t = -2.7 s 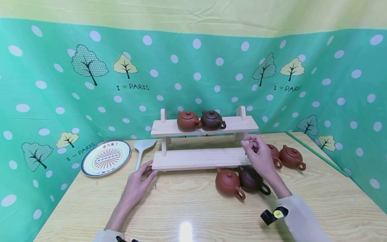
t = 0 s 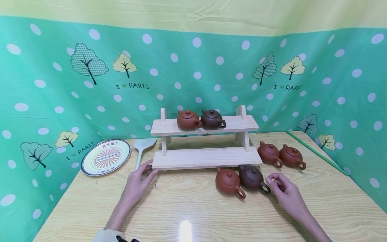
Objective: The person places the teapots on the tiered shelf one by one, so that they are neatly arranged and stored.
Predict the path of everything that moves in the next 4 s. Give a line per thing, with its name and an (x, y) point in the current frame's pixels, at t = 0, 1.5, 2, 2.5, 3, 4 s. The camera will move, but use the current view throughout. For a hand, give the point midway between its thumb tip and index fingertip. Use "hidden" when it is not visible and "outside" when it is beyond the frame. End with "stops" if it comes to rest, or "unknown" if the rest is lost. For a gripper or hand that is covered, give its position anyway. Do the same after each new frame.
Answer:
right hand: (267, 181) (264, 190) stops

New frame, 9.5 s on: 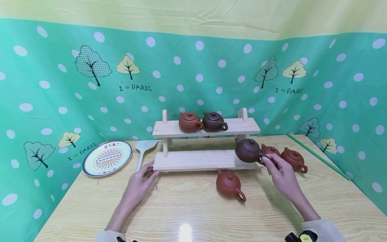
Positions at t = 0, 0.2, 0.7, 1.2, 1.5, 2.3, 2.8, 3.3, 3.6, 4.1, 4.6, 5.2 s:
dark brown clay teapot: (248, 151) (248, 146) (247, 137) (245, 131) (244, 128) (239, 123) (238, 122) stops
right hand: (262, 161) (262, 157) (260, 147) (257, 140) (255, 137) (250, 130) (248, 129) (247, 128) (246, 128) (251, 131) (254, 146) (251, 167)

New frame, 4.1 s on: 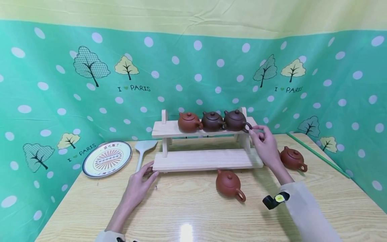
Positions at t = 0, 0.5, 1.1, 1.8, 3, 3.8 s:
right hand: (250, 130) (253, 145) (250, 167) (243, 190) (239, 197) (241, 195)

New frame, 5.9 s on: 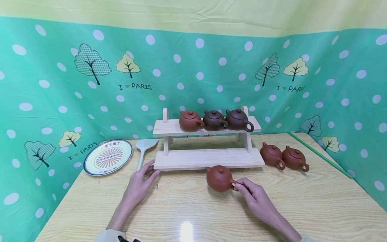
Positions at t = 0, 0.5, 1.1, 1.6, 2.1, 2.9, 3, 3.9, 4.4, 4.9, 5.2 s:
red-brown clay teapot: (220, 178) (215, 174) (209, 169) (206, 166) (202, 162) (197, 159) (197, 158) (195, 156) stops
right hand: (234, 189) (230, 184) (223, 179) (218, 176) (214, 172) (207, 167) (206, 167) (202, 165) (201, 165) (210, 164) (220, 164)

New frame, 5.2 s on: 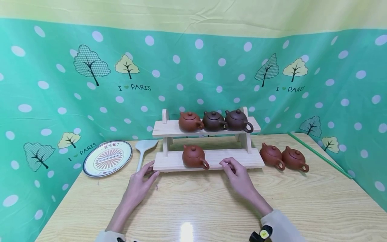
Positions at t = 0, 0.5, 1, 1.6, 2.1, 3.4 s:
right hand: (219, 165) (242, 165) (266, 164) (282, 162) (287, 164) (280, 165)

